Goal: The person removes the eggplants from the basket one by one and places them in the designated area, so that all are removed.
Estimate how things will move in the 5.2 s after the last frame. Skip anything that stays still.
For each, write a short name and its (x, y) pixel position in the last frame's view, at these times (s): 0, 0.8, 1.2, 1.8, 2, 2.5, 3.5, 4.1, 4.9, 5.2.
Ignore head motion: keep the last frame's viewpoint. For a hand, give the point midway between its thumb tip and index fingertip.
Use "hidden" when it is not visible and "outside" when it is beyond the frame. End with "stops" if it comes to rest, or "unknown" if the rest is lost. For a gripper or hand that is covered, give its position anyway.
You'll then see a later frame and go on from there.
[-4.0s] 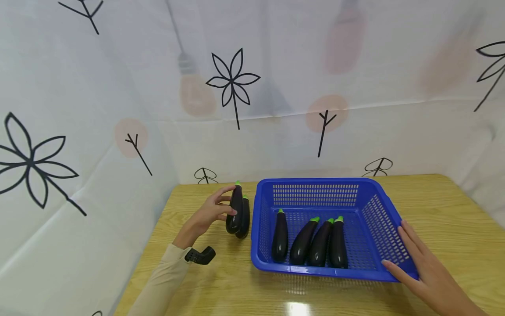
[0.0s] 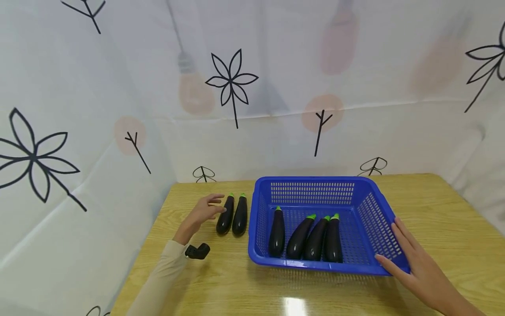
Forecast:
left hand: (231, 203) (251, 199) (261, 194) (280, 193) (285, 192) (300, 196) (325, 207) (332, 211) (341, 219) (342, 222)

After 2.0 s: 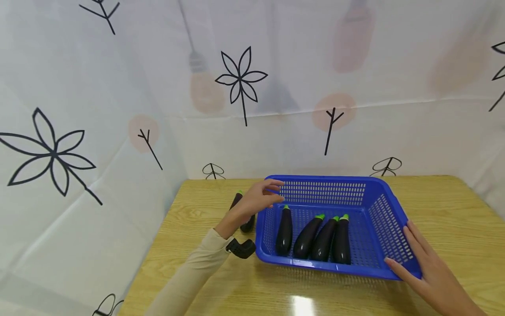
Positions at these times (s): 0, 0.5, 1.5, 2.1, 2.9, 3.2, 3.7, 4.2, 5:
dark purple eggplant with green stem: (342, 241) (342, 241) (342, 241) (342, 241) (342, 241) (342, 241) (342, 241) (351, 243) (360, 244)
left hand: (292, 192) (307, 196) (333, 208) (340, 212) (350, 221) (351, 224) (356, 229) (363, 237) (375, 238)

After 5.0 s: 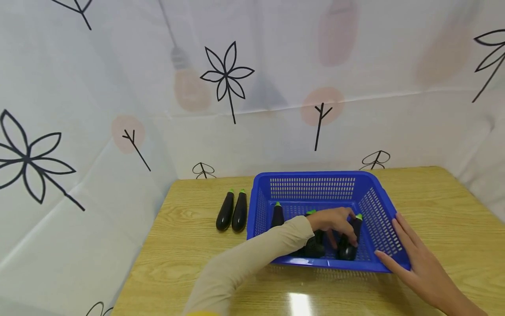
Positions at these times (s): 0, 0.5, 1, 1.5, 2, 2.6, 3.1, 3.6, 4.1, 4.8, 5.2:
dark purple eggplant with green stem: (350, 239) (354, 236) (354, 229) (347, 222) (339, 222) (332, 220) (326, 220) (316, 220) (306, 219) (293, 218) (288, 219)
left hand: (365, 232) (367, 227) (366, 218) (358, 211) (351, 211) (344, 208) (338, 209) (329, 207) (318, 206) (304, 204) (298, 205)

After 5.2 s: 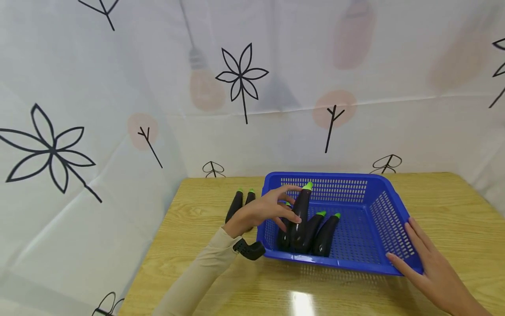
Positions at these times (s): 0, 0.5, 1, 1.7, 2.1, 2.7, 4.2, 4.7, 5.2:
dark purple eggplant with green stem: (300, 219) (292, 219) (284, 218) (276, 214) (271, 212) (264, 211) (246, 212) (236, 212) (230, 212)
left hand: (310, 205) (302, 206) (293, 205) (284, 200) (279, 200) (270, 198) (252, 199) (243, 200) (235, 201)

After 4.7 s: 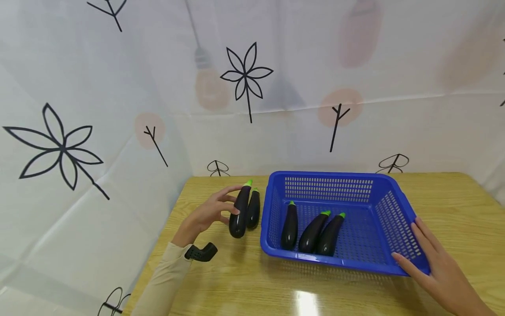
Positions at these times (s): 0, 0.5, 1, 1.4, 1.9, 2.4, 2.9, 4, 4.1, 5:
dark purple eggplant with green stem: (240, 211) (231, 214) (232, 210) (234, 208) (231, 208) (228, 206) (224, 206) (227, 205) (230, 209) (230, 209)
left hand: (247, 199) (240, 199) (238, 198) (236, 198) (233, 198) (232, 197) (231, 197) (231, 198) (230, 198) (246, 188)

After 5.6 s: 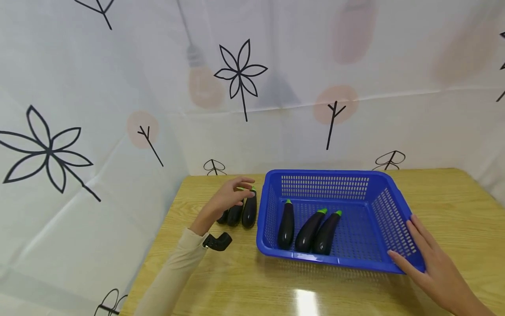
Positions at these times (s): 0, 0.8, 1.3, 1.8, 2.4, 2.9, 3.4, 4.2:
left hand: (262, 187) (289, 196) (306, 203) (316, 208) (328, 215) (333, 218) (336, 222) (343, 228)

